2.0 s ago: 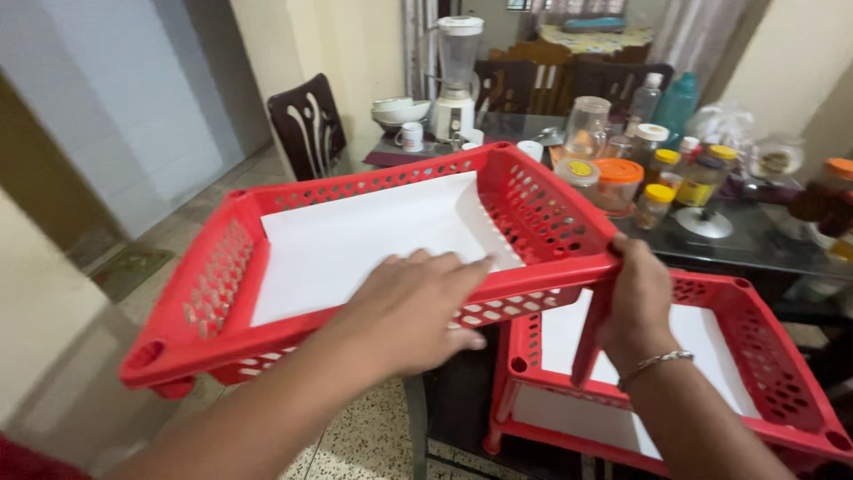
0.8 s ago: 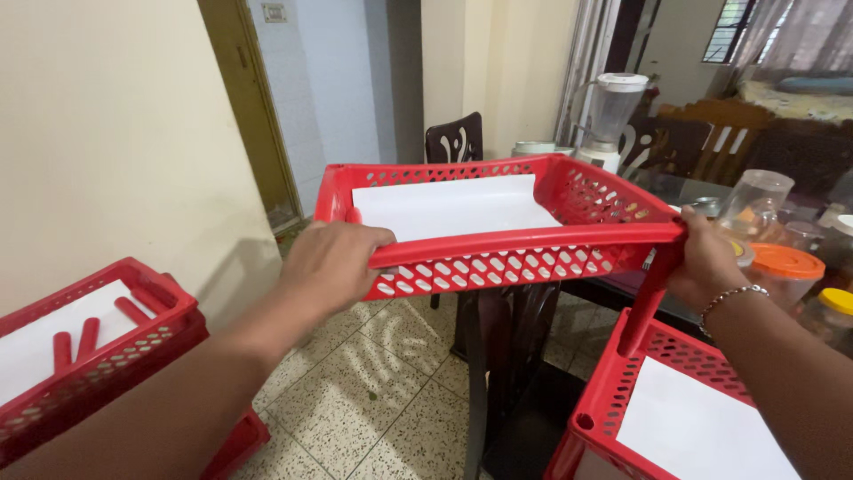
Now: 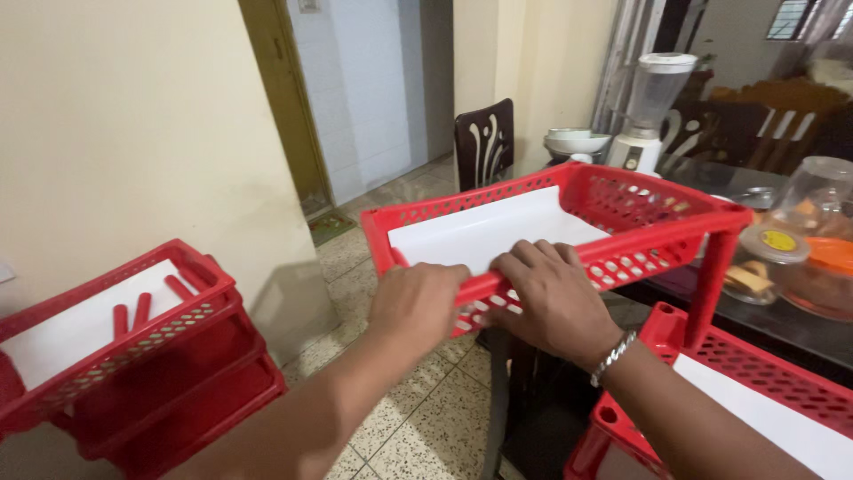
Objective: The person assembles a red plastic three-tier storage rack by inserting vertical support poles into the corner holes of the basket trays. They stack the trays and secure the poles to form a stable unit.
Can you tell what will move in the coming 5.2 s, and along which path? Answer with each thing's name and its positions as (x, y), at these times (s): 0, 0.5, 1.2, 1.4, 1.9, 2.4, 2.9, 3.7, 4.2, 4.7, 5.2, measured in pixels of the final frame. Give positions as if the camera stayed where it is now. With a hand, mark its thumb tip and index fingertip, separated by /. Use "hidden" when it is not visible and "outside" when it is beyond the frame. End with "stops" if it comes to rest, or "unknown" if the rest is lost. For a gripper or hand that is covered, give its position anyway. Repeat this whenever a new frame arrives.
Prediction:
red plastic basket tray with white liner: (526, 237) (503, 223) (481, 239) (478, 245) (454, 239) (440, 222) (425, 226) (432, 233) (433, 234) (416, 220) (428, 198)
red plastic support pole: hidden hidden hidden hidden hidden hidden hidden (493, 249) (508, 248) (608, 330) (514, 457)
left hand: (456, 294)/(460, 290) (348, 297)/(350, 254) (289, 284)/(298, 252) (347, 268)/(355, 250) (332, 262)/(397, 291) (364, 261)/(373, 267) (371, 260)/(393, 270) (396, 266)/(362, 220) (369, 369)/(389, 315) (378, 348)/(418, 295) (435, 294)/(443, 250)
right hand: (493, 314)/(497, 267) (489, 303)/(504, 280) (495, 324)/(504, 297) (484, 334)/(481, 315) (464, 304)/(471, 291) (417, 311)/(432, 287) (388, 273)/(398, 274) (454, 327)/(476, 291) (467, 332)/(479, 294) (562, 363)/(581, 345) (530, 455)/(575, 411)

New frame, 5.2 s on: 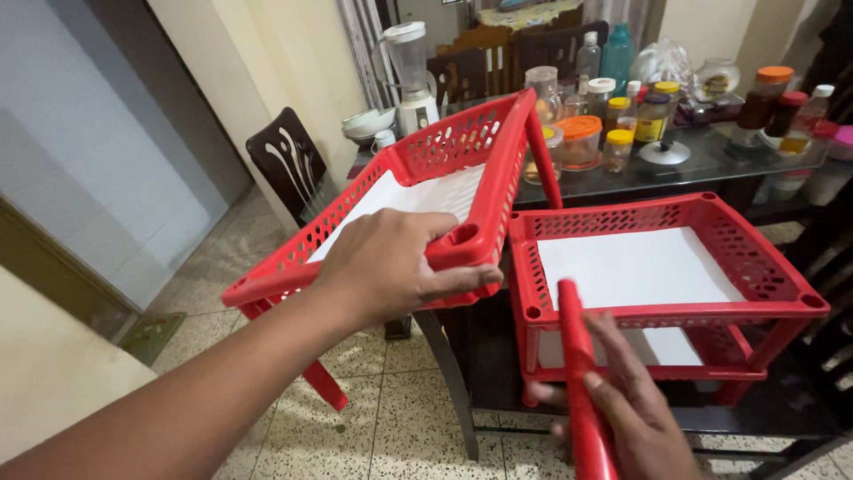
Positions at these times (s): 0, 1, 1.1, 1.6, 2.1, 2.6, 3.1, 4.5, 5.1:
red plastic basket tray with white liner: (420, 207) (399, 228) (398, 228) (394, 214) (389, 217) (386, 215) (387, 218) (385, 224) (374, 226)
red plastic support pole: (584, 393) (553, 340) (555, 340) (560, 349) (576, 341) (577, 344) (594, 337) (575, 351) (564, 356)
left hand: (500, 287)/(447, 253) (489, 207)/(450, 219) (490, 196)/(455, 216) (516, 207)/(485, 198) (537, 209)/(474, 229) (543, 213)/(489, 233) (548, 222)/(492, 242) (546, 241)/(492, 246) (537, 243)/(472, 256)
right hand: (597, 381)/(598, 325) (537, 307)/(538, 246) (538, 306)/(541, 246) (545, 272)/(532, 313) (542, 303)/(538, 298) (548, 359)/(560, 347) (579, 396)/(595, 398) (530, 339)/(552, 351) (533, 416)/(541, 397)

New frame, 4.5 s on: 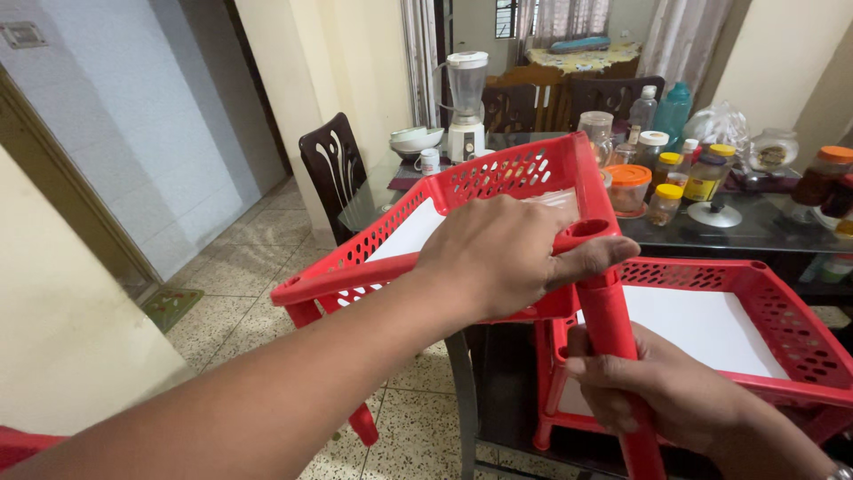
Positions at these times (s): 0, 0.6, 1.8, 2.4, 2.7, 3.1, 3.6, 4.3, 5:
red plastic basket tray with white liner: (453, 229) (444, 230) (444, 230) (439, 229) (444, 233) (436, 230) (435, 230) (441, 230) (443, 234)
red plastic support pole: (621, 380) (600, 385) (596, 376) (596, 373) (599, 372) (596, 366) (601, 364) (599, 379) (608, 365)
left hand: (626, 264)/(552, 264) (617, 264)/(532, 271) (584, 249)/(521, 274) (522, 206)/(495, 250) (528, 209)/(501, 255) (535, 185)/(509, 236) (535, 192)/(507, 249) (544, 206)/(508, 257) (559, 186)/(517, 254)
right hand: (576, 362)/(596, 377) (565, 442)/(572, 423) (557, 407)/(569, 403) (590, 305)/(567, 352) (607, 287)/(564, 353) (566, 359)/(612, 322) (613, 326)/(588, 369) (568, 292)/(597, 257) (589, 370)/(594, 363)

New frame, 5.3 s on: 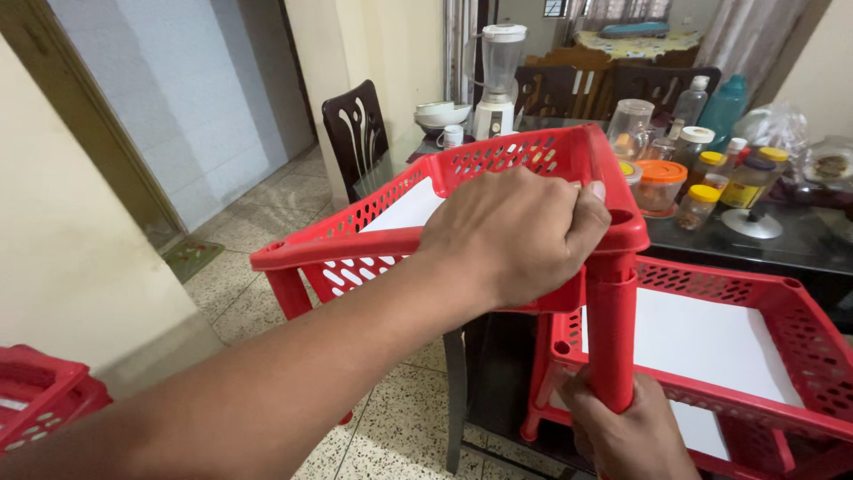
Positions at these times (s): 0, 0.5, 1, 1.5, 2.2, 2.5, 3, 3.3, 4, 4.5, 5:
red plastic basket tray with white liner: (460, 216) (469, 219) (445, 212) (467, 217) (475, 226) (471, 226) (461, 222) (465, 218) (460, 222) (463, 215) (462, 214)
red plastic support pole: (612, 376) (612, 395) (617, 384) (627, 378) (617, 390) (614, 397) (618, 377) (619, 377) (617, 381) (625, 370) (616, 380)
left hand: (596, 189)/(537, 253) (602, 206)/(539, 260) (599, 189)/(541, 260) (595, 199)/(548, 249) (615, 219)/(576, 243) (617, 229)/(567, 255) (614, 210)/(562, 262) (603, 221)/(558, 260) (594, 202)/(562, 238) (592, 182)/(557, 232) (615, 208)/(563, 253)
right hand: (560, 381)/(575, 399) (585, 428)/(589, 439) (579, 387)/(588, 379) (596, 417)/(619, 418) (614, 307)/(618, 281) (620, 308)/(615, 286) (569, 346)/(590, 374) (570, 356)/(587, 385) (570, 326)/(577, 328) (577, 360)/(599, 393) (569, 329)/(579, 340)

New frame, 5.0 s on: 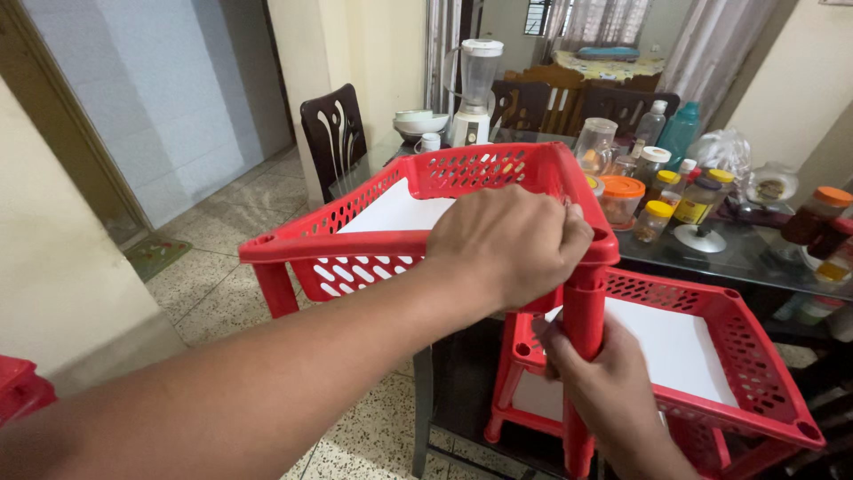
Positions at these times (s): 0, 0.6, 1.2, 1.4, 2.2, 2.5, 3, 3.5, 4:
red plastic basket tray with white liner: (440, 220) (430, 219) (429, 224) (434, 218) (427, 221) (420, 217) (414, 221) (423, 220) (431, 220)
red plastic support pole: (580, 376) (568, 381) (580, 371) (580, 372) (577, 349) (576, 342) (583, 356) (570, 361) (589, 354)
left hand: (579, 217)/(533, 258) (586, 222)/(542, 255) (582, 207)/(528, 250) (576, 207)/(529, 258) (538, 159)/(500, 213) (532, 161)/(498, 215) (522, 176)/(493, 223) (547, 179)/(504, 228) (590, 232)/(526, 231)
right hand: (538, 329)/(547, 339) (545, 307)/(552, 322) (531, 361)/(546, 396) (535, 382)/(548, 397) (557, 342)/(557, 351) (586, 335)/(565, 375) (601, 305)/(583, 395) (552, 303)/(544, 305) (557, 318)/(576, 304)

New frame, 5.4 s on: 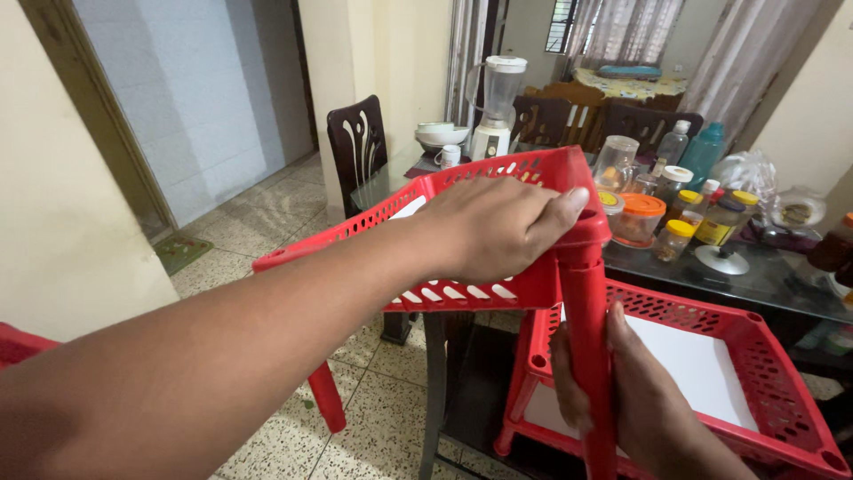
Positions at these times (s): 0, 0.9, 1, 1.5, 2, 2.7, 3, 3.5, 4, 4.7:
red plastic support pole: (592, 367) (596, 351) (602, 351) (592, 366) (589, 379) (605, 375) (600, 368) (597, 359) (583, 360) (572, 369)
left hand: (578, 198)/(536, 245) (587, 183)/(522, 240) (589, 180)/(519, 240) (616, 218)/(540, 268) (652, 265)/(556, 281) (657, 300)/(555, 291) (635, 247)/(558, 287) (599, 221)/(555, 262) (596, 227)/(531, 264) (599, 235)/(537, 261)
right hand: (621, 301)/(565, 359) (547, 393)/(574, 410) (570, 407)/(595, 416) (548, 367)/(561, 379) (542, 349)/(557, 380) (560, 359)/(570, 376) (554, 365)/(570, 386) (568, 378)/(588, 380) (576, 304)/(556, 340) (590, 272)/(575, 249)

